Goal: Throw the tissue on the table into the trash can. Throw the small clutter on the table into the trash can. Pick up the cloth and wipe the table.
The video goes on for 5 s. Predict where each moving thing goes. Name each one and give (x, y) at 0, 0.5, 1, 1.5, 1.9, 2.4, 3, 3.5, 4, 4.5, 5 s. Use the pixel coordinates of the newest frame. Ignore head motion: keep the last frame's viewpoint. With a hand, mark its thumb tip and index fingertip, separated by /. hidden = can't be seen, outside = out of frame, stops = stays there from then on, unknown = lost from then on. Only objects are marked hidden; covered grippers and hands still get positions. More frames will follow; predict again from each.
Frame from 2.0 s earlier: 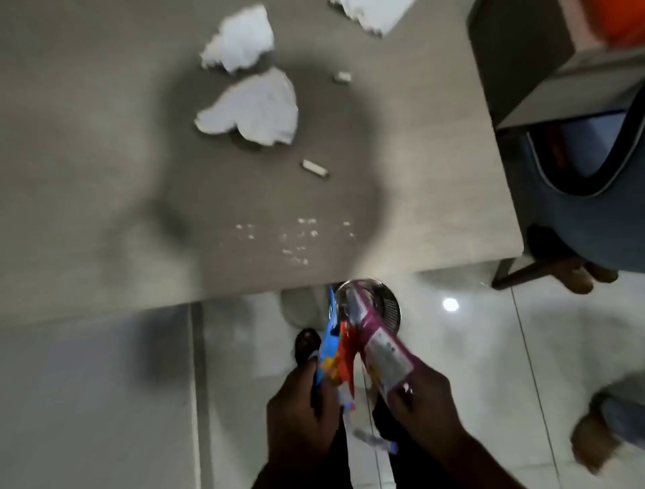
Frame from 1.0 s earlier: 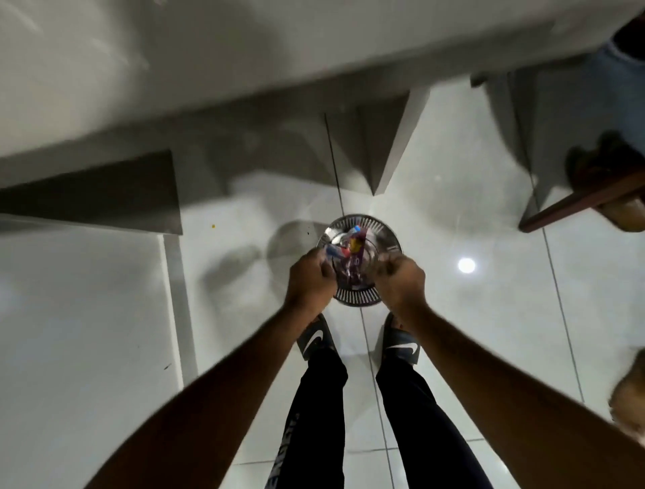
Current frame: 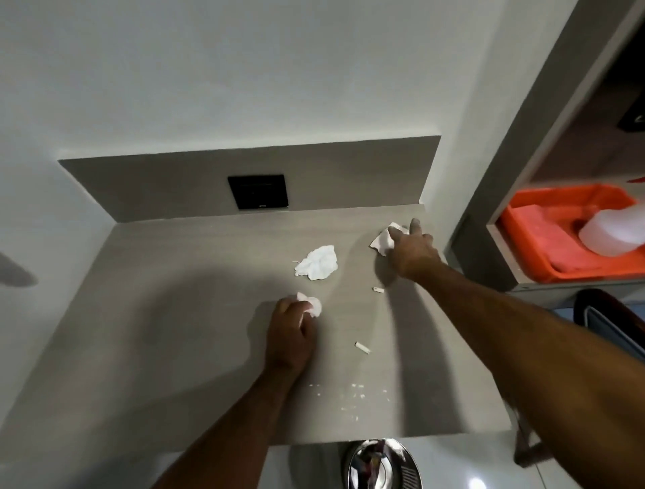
large crumpled white tissue: (308, 305) (303, 293) (385, 472) (386, 485) (384, 472) (384, 472) (384, 472) (384, 472) (384, 472) hidden hidden
small crumpled white tissue: (317, 263) (311, 278) (410, 486) outside (394, 483) (394, 483) (394, 483) (394, 483) (394, 483) (394, 483) hidden
long white cigarette butt: (362, 348) (362, 348) (362, 348) (362, 348) (362, 348) (362, 348) (354, 352) outside hidden hidden hidden
left hand: (301, 320)/(308, 314) (304, 304)/(307, 296) outside/(388, 486) outside/(385, 485) outside/(385, 470) (361, 364)/(360, 343) (341, 365)/(349, 360) outside (379, 488)/(382, 481) (478, 386)/(473, 360) (457, 291)/(424, 256)
right hand: (391, 254)/(392, 243) (317, 285)/(308, 269) outside/(421, 482) outside outside/(423, 488) (423, 365)/(427, 347) (388, 340)/(383, 342) outside outside/(402, 477) (492, 466)/(489, 439) (546, 299)/(542, 290)

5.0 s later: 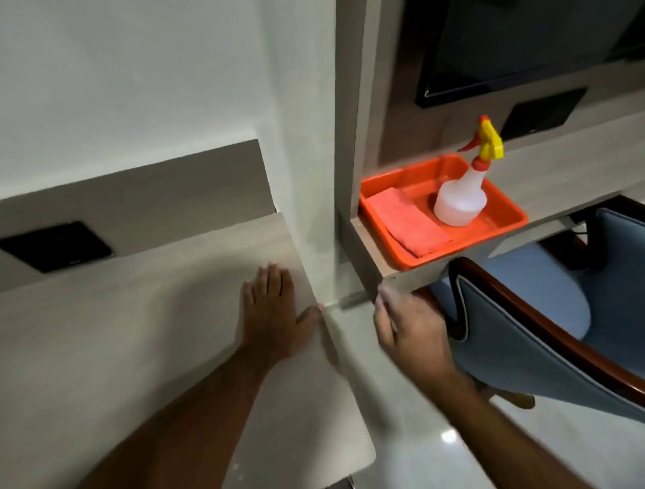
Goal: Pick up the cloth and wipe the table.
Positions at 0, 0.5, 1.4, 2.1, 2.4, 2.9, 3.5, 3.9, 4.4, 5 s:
pink cleaning cloth: (406, 221) (390, 205) (395, 469) outside outside (363, 448) outside (219, 440) outside outside
left hand: (317, 307)/(282, 275) (320, 299)/(282, 265) outside outside outside outside outside outside outside outside
right hand: (385, 304)/(382, 294) (389, 216)/(394, 223) (396, 480)/(401, 483) outside outside (369, 448)/(370, 391) outside (193, 473)/(174, 424) outside outside

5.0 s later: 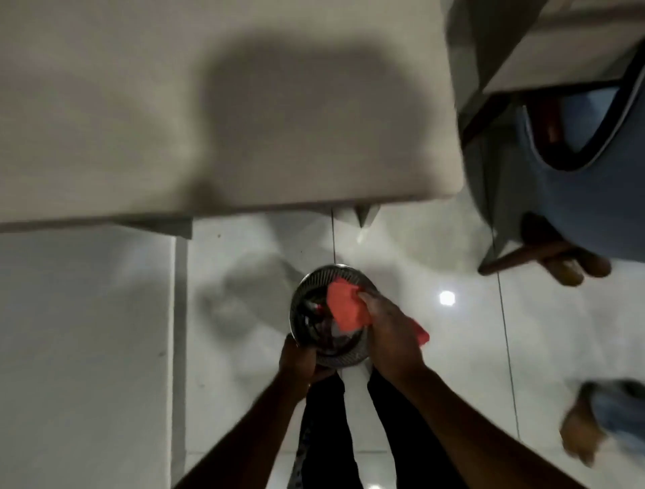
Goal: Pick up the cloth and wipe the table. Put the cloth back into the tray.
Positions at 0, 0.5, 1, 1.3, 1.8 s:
pink cleaning cloth: (358, 308) (354, 293) (338, 296) (325, 336) hidden
perforated metal trash can: (337, 316) (342, 294) (340, 301) (340, 301) hidden
left hand: (323, 330)/(325, 332) (332, 309)/(332, 311) (337, 277)/(337, 285) (388, 332)/(364, 320) unknown
right hand: (368, 332)/(361, 293) (362, 306)/(355, 277) (360, 330)/(352, 279) (265, 436)/(430, 293) outside

